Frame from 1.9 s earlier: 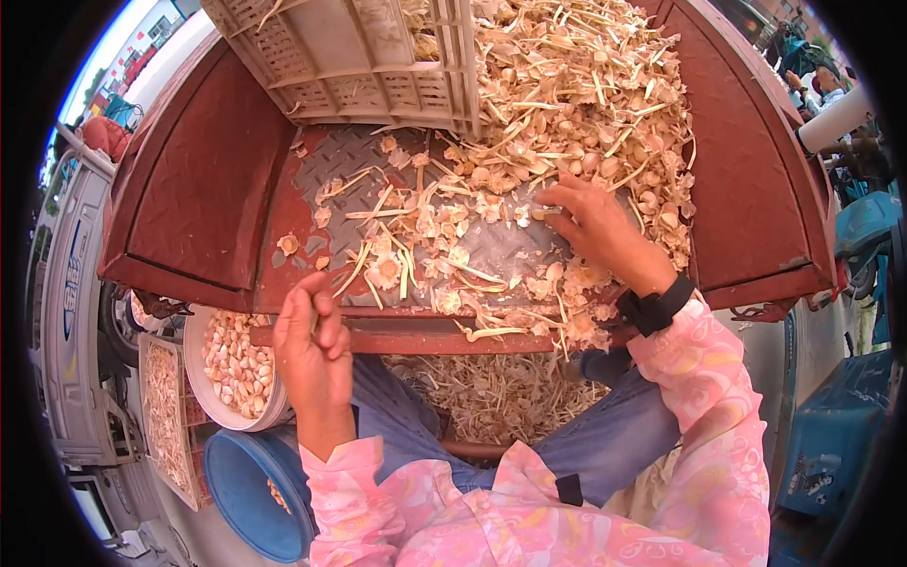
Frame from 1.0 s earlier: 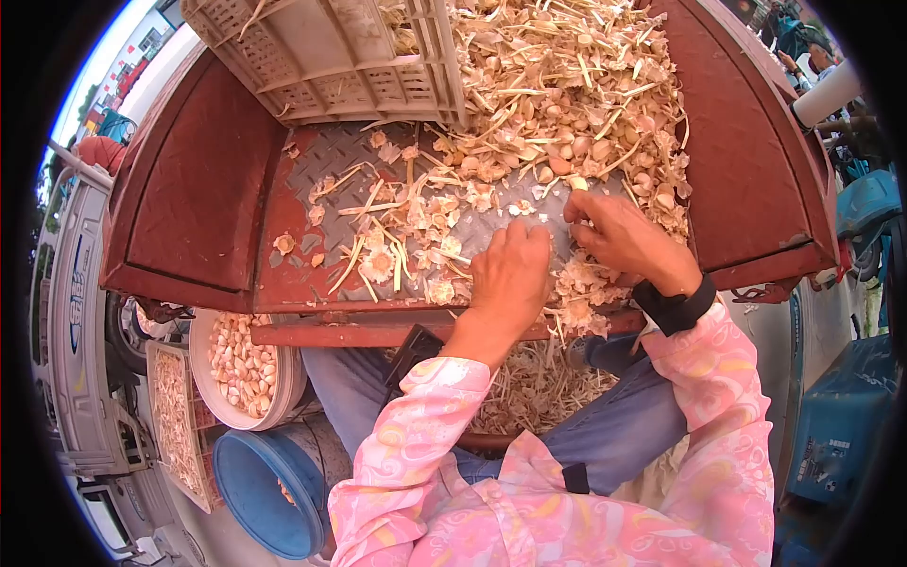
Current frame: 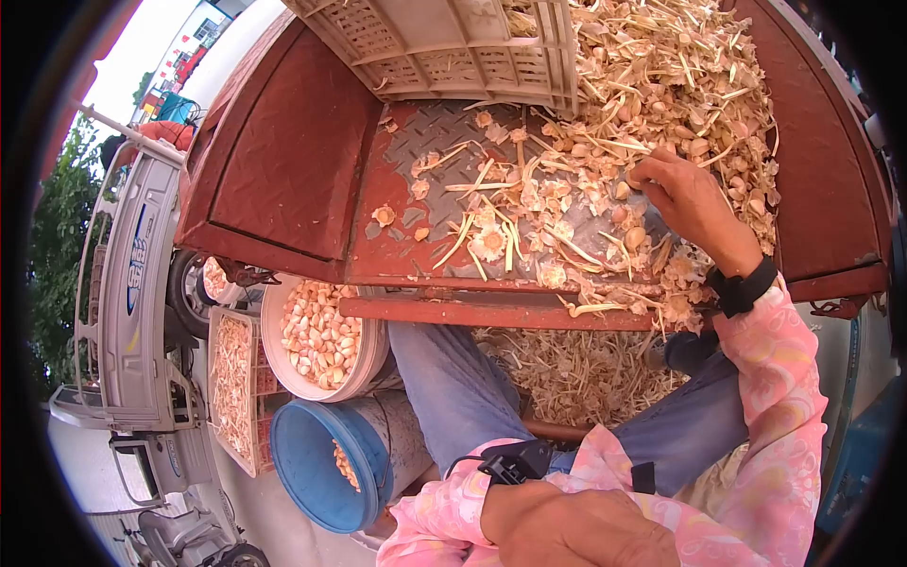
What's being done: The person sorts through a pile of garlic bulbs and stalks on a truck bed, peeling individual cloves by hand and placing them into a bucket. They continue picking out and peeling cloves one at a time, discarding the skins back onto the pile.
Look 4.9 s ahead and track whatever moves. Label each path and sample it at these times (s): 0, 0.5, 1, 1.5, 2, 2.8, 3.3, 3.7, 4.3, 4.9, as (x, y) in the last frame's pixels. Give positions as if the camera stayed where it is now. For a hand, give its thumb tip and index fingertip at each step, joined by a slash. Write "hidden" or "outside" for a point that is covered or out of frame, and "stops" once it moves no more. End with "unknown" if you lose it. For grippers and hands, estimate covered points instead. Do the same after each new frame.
plump garlic clove: hidden hidden hidden (627, 234) (600, 273) (659, 543) (595, 397) (557, 325) hidden hidden
left hand: outside outside (344, 306)/(338, 291) (628, 241)/(620, 225) (603, 280)/(593, 259) (627, 546)/(652, 529) outside (532, 324)/(569, 306) (283, 431)/(287, 425) (414, 302)/(438, 293)
right hand: (650, 184)/(642, 176) (636, 198)/(634, 187) (662, 193)/(654, 202) (669, 206)/(663, 211) (615, 259)/(624, 270) (632, 228)/(635, 222) (600, 245)/(601, 236) (586, 319)/(572, 295) (611, 235)/(611, 227) (626, 176)/(626, 171)

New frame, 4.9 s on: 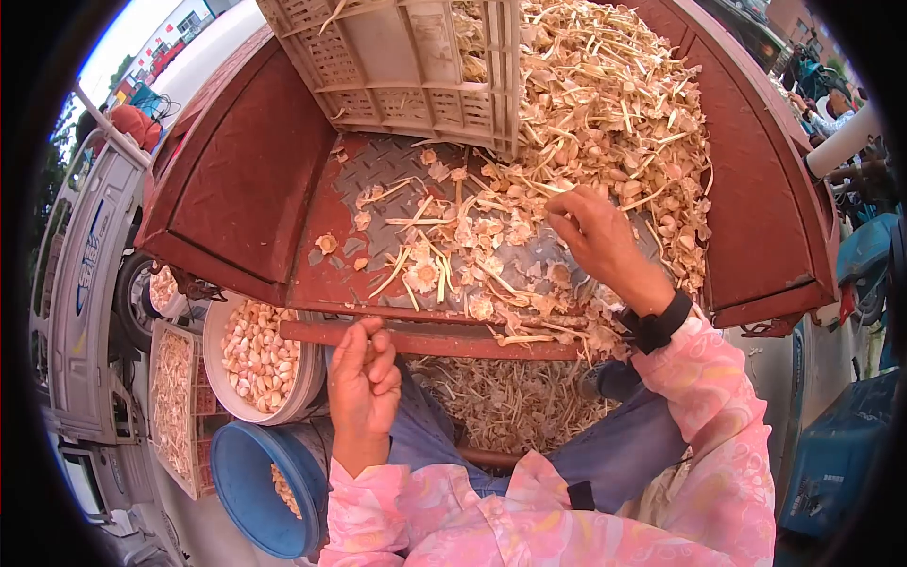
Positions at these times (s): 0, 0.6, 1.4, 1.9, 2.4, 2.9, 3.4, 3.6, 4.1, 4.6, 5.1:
small brownish garlic clove: hidden (523, 263) (502, 320) (472, 316) (438, 311) hidden hidden hidden hidden hidden hidden
yellowish garlic clove: (586, 215) (586, 215) (586, 215) (586, 215) (586, 215) (556, 240) (524, 288) (521, 301) (301, 366) hidden hidden
left hand: (352, 327)/(373, 319) (478, 311)/(470, 278) (489, 312)/(492, 305) (497, 296)/(514, 288) (421, 314)/(433, 299) (433, 303)/(433, 278) (527, 296)/(522, 268) (519, 310)/(521, 283) (297, 377)/(292, 350) (277, 479)/(281, 472) (248, 452)/(241, 442)
right hand: (555, 216)/(555, 211) (522, 277)/(520, 256) (552, 276)/(559, 259) (520, 296)/(528, 288) (543, 297)/(570, 298) (560, 252)/(557, 234) (529, 293)/(539, 275) (522, 290)/(537, 282) (597, 214)/(603, 208) (582, 183)/(591, 153) (625, 281)/(621, 273)

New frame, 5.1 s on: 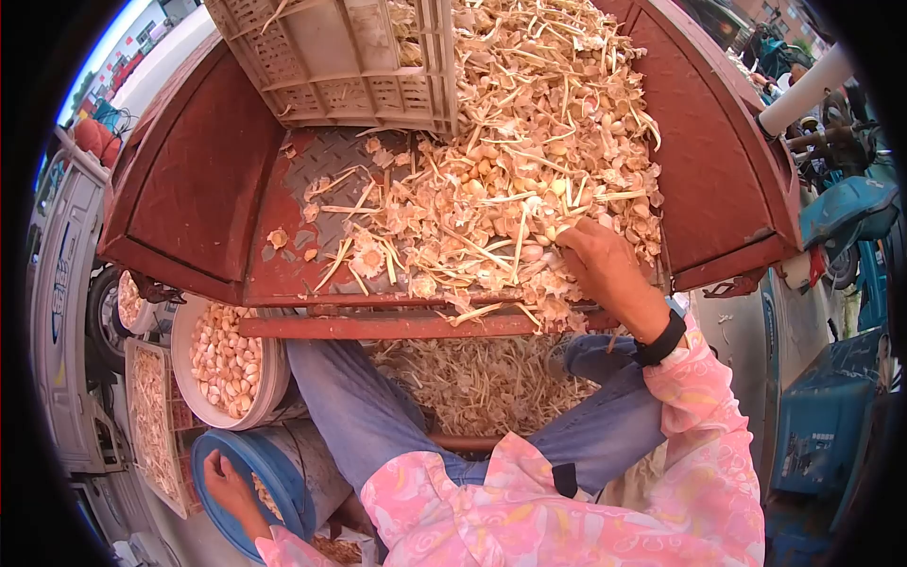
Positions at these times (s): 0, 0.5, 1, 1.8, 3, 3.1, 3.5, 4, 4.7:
cream garlic clove: hidden hidden (520, 261) (538, 408) (407, 364) hidden hidden hidden hidden
tan garlic clove: hidden hidden hidden hidden hidden hidden hidden (529, 272) (516, 355)
left hand: (224, 458)/(216, 449) (504, 320)/(511, 292) (518, 266)/(515, 254) (511, 387)/(562, 396) (390, 339)/(408, 346) (269, 371)/(287, 382) (219, 471)/(225, 466) (527, 283)/(539, 290) (512, 311)/(542, 338)
right hand: (574, 249)/(570, 240) (584, 249)/(578, 243) (538, 270)/(523, 239) (516, 259)/(503, 248) (528, 263)/(527, 253) (562, 234)/(558, 225) (561, 244)/(559, 236) (536, 274)/(534, 263) (550, 249)/(552, 244)

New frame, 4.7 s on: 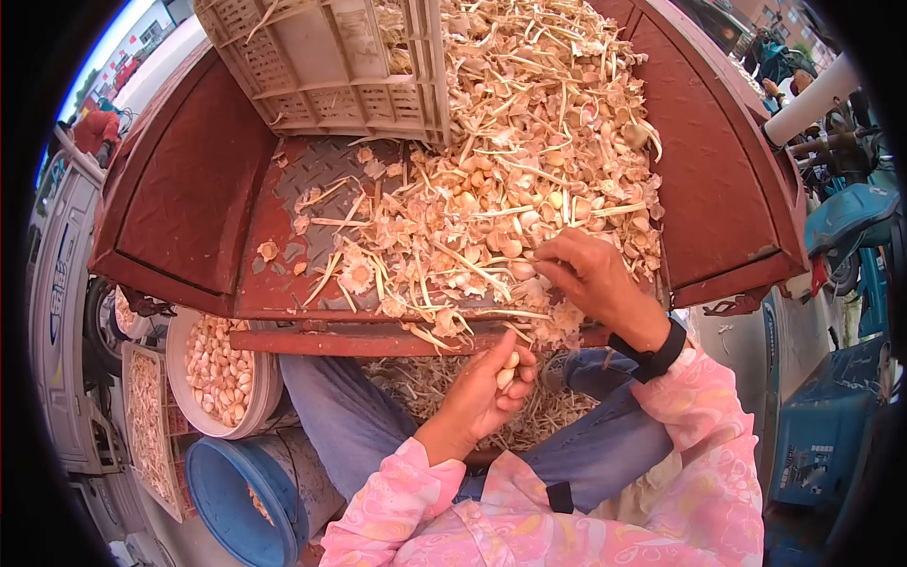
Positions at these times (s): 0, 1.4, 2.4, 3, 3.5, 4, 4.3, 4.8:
pale garlic clove: hidden hidden (514, 276) (501, 268) (507, 293) hidden hidden hidden
round garlic clove: hidden hidden hidden hidden hidden hidden (534, 226) (490, 292)
left hand: (503, 331)/(534, 359) (516, 284)/(534, 282) (508, 266)/(518, 261) (507, 284)/(503, 267) (517, 300)/(511, 291) (502, 297)/(509, 289) (512, 260)/(517, 254) (491, 292)/(492, 269)
right hand: (543, 266)/(546, 261) (571, 216)/(576, 215) (542, 283)/(534, 269) (523, 269)/(519, 253) (525, 290)/(537, 283) (559, 206)/(560, 192) (540, 235)/(549, 221) (511, 292)/(499, 272)

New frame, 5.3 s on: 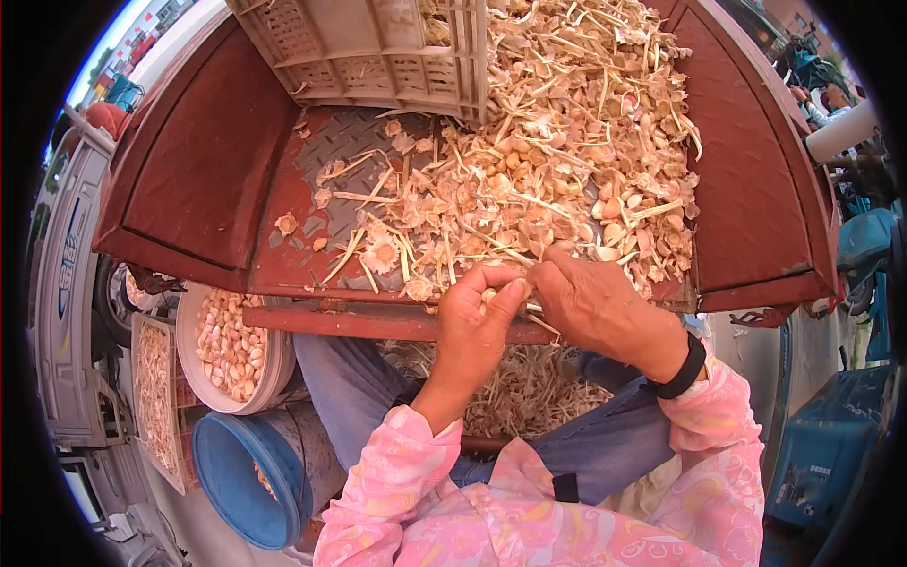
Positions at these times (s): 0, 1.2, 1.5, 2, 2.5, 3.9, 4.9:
ivory garlic clove: hidden (542, 257) (520, 268) (233, 486) hidden hidden hidden
left hand: (523, 283)/(523, 277) (532, 253)/(542, 243) (496, 262)/(514, 263) (221, 477)/(226, 476) (224, 441)/(212, 434) (500, 280)/(502, 266) (506, 293)/(517, 290)
right hand: (542, 297)/(551, 285) (549, 258)/(537, 249) (544, 255)/(538, 259) (569, 189)/(570, 178) (564, 194)/(563, 182) (535, 281)/(541, 276) (578, 212)/(574, 190)

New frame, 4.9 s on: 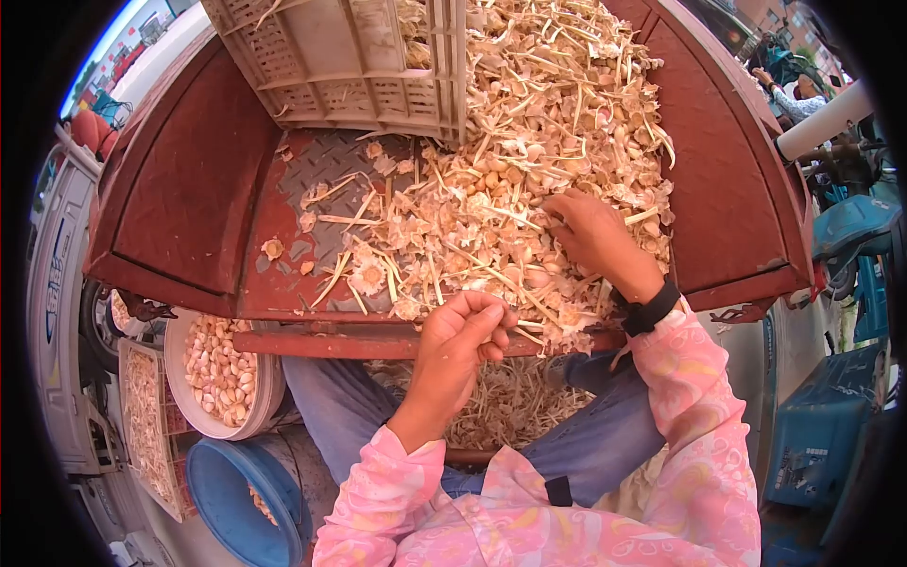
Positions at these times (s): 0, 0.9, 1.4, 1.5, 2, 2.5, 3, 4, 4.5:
large cream garlic clove: hidden (483, 326) hidden hidden hidden (570, 503) (511, 316) (372, 364) hidden
left hand: (493, 309)/(503, 306) (490, 332)/(495, 307) outside outside outside (560, 519)/(616, 487) (491, 287)/(514, 294) (397, 346)/(403, 331) (241, 478)/(231, 472)
right hand: (557, 226)/(553, 205) (502, 292)/(516, 302) (560, 224)/(562, 221) (549, 217)/(552, 213) (545, 212)/(543, 205) (555, 220)/(561, 216) (540, 212)/(544, 202) (525, 336)/(518, 324) (548, 213)/(547, 205)

